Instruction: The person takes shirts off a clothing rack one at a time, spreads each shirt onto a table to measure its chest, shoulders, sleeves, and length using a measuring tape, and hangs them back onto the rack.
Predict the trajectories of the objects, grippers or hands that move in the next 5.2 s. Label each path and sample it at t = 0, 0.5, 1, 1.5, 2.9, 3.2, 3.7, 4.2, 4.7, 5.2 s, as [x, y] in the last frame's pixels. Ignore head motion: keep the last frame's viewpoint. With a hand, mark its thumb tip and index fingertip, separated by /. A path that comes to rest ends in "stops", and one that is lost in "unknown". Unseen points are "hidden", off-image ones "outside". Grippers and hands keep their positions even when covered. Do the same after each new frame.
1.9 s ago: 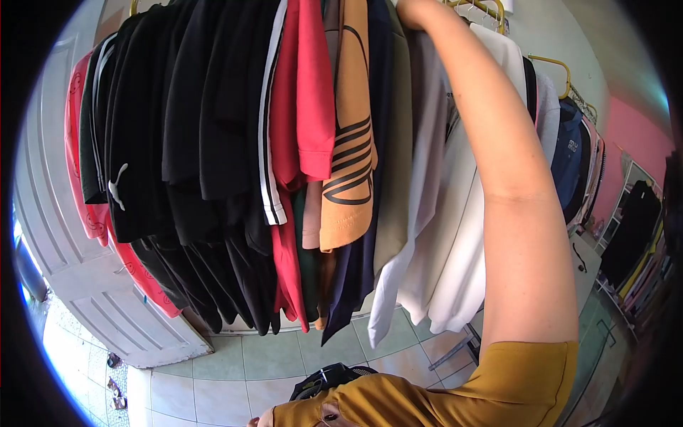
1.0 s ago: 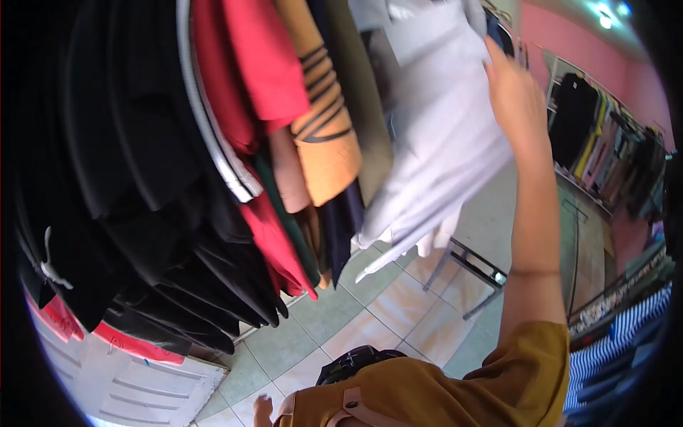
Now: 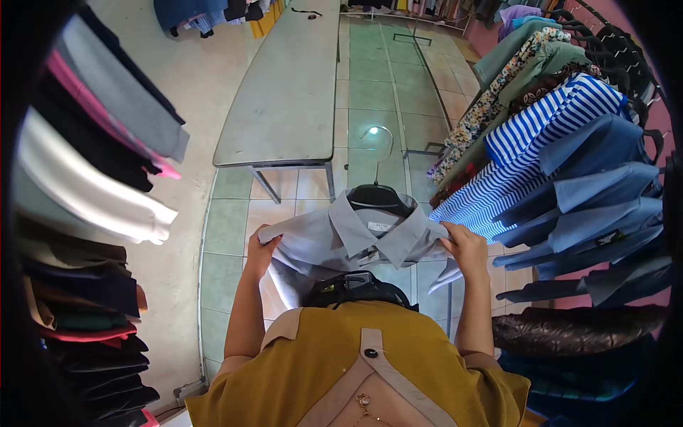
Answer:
light gray collared shirt on black hanger: [361, 254] [380, 162] [394, 89] [371, 33] [297, 74] [296, 76] [301, 74] [301, 74] [298, 52] [300, 54]
black and pink tape measure with strap: [312, 16] [312, 16] [312, 16] [312, 16] [312, 16] [312, 16] [312, 16] [323, 15] outside [333, 11]
left hand: [280, 237]/[277, 230] [313, 159]/[312, 154] [329, 115]/[327, 109] [311, 68]/[304, 72] [303, 74]/[291, 76] [283, 101]/[270, 107] [274, 107]/[261, 111] [308, 69]/[298, 71] [318, 26]/[319, 27] [316, 31]/[318, 34]
right hand: [441, 240]/[444, 222] [435, 104]/[437, 96] [444, 48]/[445, 42] outside [286, 50]/[277, 48] [300, 48]/[292, 45] [300, 31]/[295, 29] [322, 20]/[320, 19] outside [333, 18]/[333, 19]

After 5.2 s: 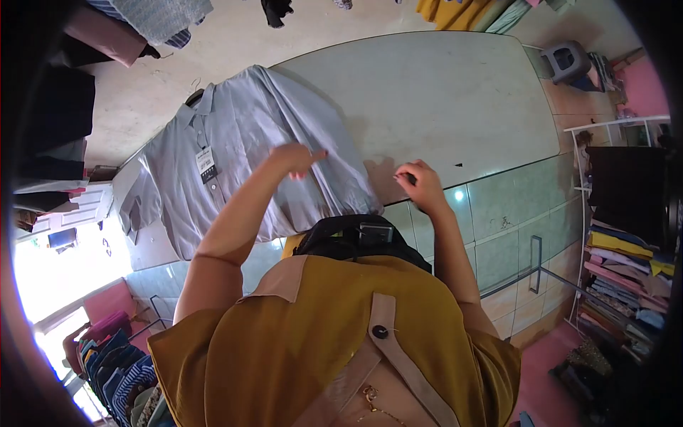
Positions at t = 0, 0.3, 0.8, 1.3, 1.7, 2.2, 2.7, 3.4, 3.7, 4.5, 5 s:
light gray collared shirt on black hanger: [229, 165] [224, 167] [224, 170] [225, 171] [236, 173] [224, 179] [243, 168] [239, 177] stops
black and pink tape measure with strap: [409, 177] [373, 179] [350, 178] [329, 178] [313, 177] [321, 174] [261, 133] [178, 168] [177, 164] stops
left hand: [327, 152]/[307, 167] [352, 142]/[350, 157] [209, 217]/[197, 209] [184, 250]/[173, 258] [191, 257]/[195, 259] [150, 240]/[152, 239] [157, 207]/[147, 202] [179, 171]/[187, 169] [172, 172]/[174, 171] [166, 179]/[165, 175] [166, 180]/[165, 174]
right hand: [398, 180]/[401, 176] [359, 191]/[374, 186] [417, 99]/[414, 81] [306, 166]/[313, 162] [315, 177]/[322, 174] [314, 176]/[321, 164] [264, 130]/[266, 125] [183, 174]/[179, 165] [183, 169]/[180, 161] [186, 165]/[183, 159] [189, 162]/[186, 156]

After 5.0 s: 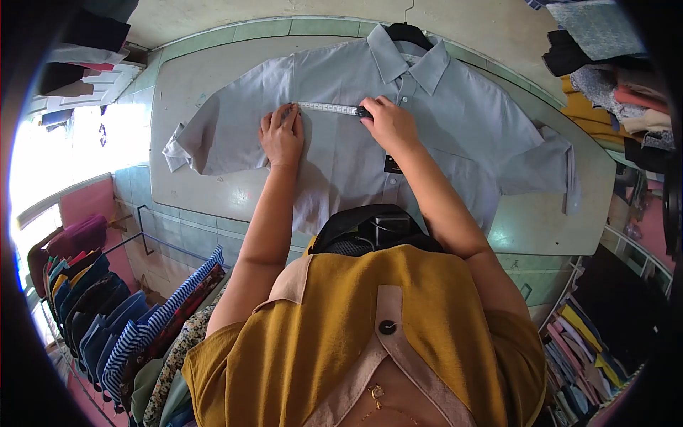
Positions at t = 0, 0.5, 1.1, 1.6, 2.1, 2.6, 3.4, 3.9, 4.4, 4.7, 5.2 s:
light gray collared shirt on black hanger: [386, 160] [386, 160] [386, 160] [386, 160] [386, 160] [386, 160] [386, 160] [386, 160] [392, 149] [378, 175] [384, 176]
black and pink tape measure with strap: [365, 112] [375, 110] [414, 118] [460, 132] [503, 150] [508, 152] [508, 153] [508, 153] [512, 151] [501, 183] [464, 117]
left hand: [297, 116]/[296, 106] [296, 116]/[296, 107] [297, 116]/[296, 107] [297, 115]/[296, 104] [296, 115]/[296, 104] [295, 115]/[295, 104] [295, 115]/[294, 104] [296, 115]/[295, 104] [293, 124]/[288, 104] [277, 159]/[268, 140] [442, 109]/[445, 108]
right hand: [365, 119]/[366, 109] [374, 118]/[375, 107] [412, 124]/[414, 113] [455, 137]/[459, 127] [495, 153]/[498, 144] [499, 155]/[502, 146] [500, 156]/[501, 146] [499, 156]/[501, 146] [502, 154]/[512, 145] [493, 181]/[502, 175] [461, 123]/[467, 110]

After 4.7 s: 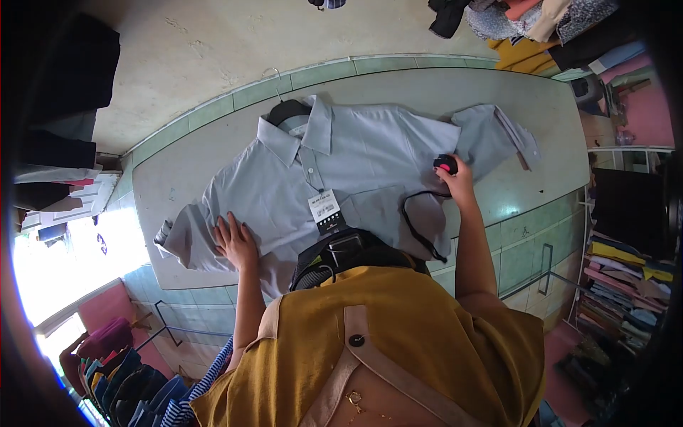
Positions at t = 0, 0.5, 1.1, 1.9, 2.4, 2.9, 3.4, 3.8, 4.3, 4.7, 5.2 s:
light gray collared shirt on black hanger: [331, 208] [333, 207] [333, 207] [333, 207] [333, 207] [333, 207] [329, 202] [340, 201] [349, 195] [360, 199] [328, 204]
black and pink tape measure with strap: [445, 164] [371, 124] [402, 105] [406, 107] [409, 107] [407, 108] [460, 138] [586, 249] [531, 171] [572, 158] [480, 134]
left hand: [242, 225]/[229, 212] [349, 128]/[354, 125] [326, 109]/[322, 107] [325, 110]/[320, 108] [324, 110]/[319, 108] [323, 111]/[318, 110] [339, 160]/[335, 133] [338, 158]/[333, 132] [336, 156]/[330, 130] [412, 144]/[412, 118] [448, 126]/[448, 125]
right hand: [435, 167]/[443, 157] [370, 131]/[370, 118] [401, 111]/[402, 100] [405, 112]/[405, 103] [405, 113]/[406, 103] [404, 115]/[404, 104] [452, 143]/[462, 132] [578, 243]/[582, 243] [529, 174]/[531, 163] [569, 157]/[567, 157] [479, 139]/[480, 128]

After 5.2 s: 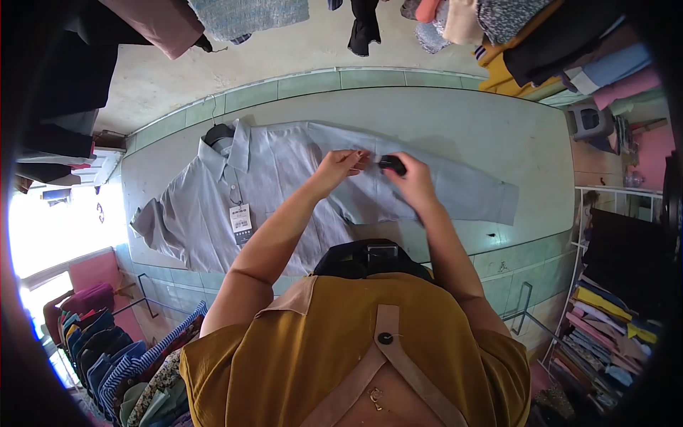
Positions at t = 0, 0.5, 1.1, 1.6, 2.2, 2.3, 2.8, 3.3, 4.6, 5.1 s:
black and pink tape measure with strap: [392, 164] [362, 145] [372, 143] [395, 147] [442, 158] [450, 160] [496, 181] [524, 190] stops
left hand: [358, 153]/[364, 152] [317, 132]/[316, 129] [314, 138]/[310, 126] stops
right hand: [389, 171]/[393, 158] [360, 151]/[364, 140] [371, 149]/[375, 139] [393, 151]/[397, 143] [439, 163]/[444, 153] [446, 166]/[451, 156] [490, 185]/[495, 178] [516, 194]/[521, 188] [522, 198]/[526, 188] [522, 197]/[526, 188]

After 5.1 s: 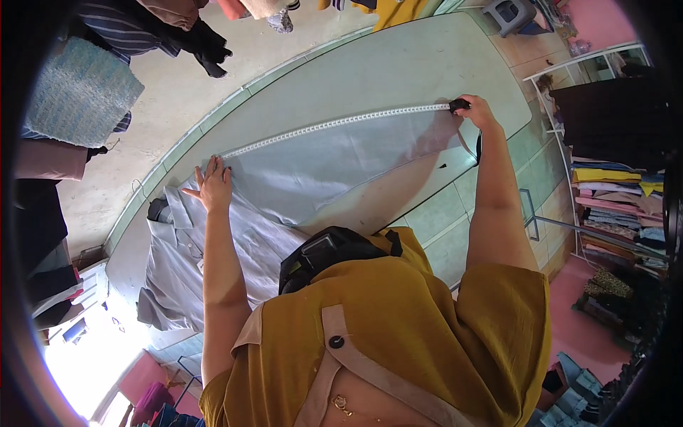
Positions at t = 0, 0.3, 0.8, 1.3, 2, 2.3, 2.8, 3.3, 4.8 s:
light gray collared shirt on black hanger: [226, 254] [226, 254] [226, 254] [226, 254] [218, 266] [216, 259] stops
black and pink tape measure with strap: [459, 105] [458, 105] [451, 108] [451, 138] [416, 266] [327, 231] [293, 193] [290, 187] [309, 235]
right hand: [458, 114]/[457, 103] [457, 113]/[456, 103] [450, 114]/[453, 102] [444, 146]/[453, 137] [412, 266]/[416, 260] [321, 235]/[329, 226] [286, 197]/[298, 193] [286, 190]/[298, 189] [304, 235]/[315, 233]

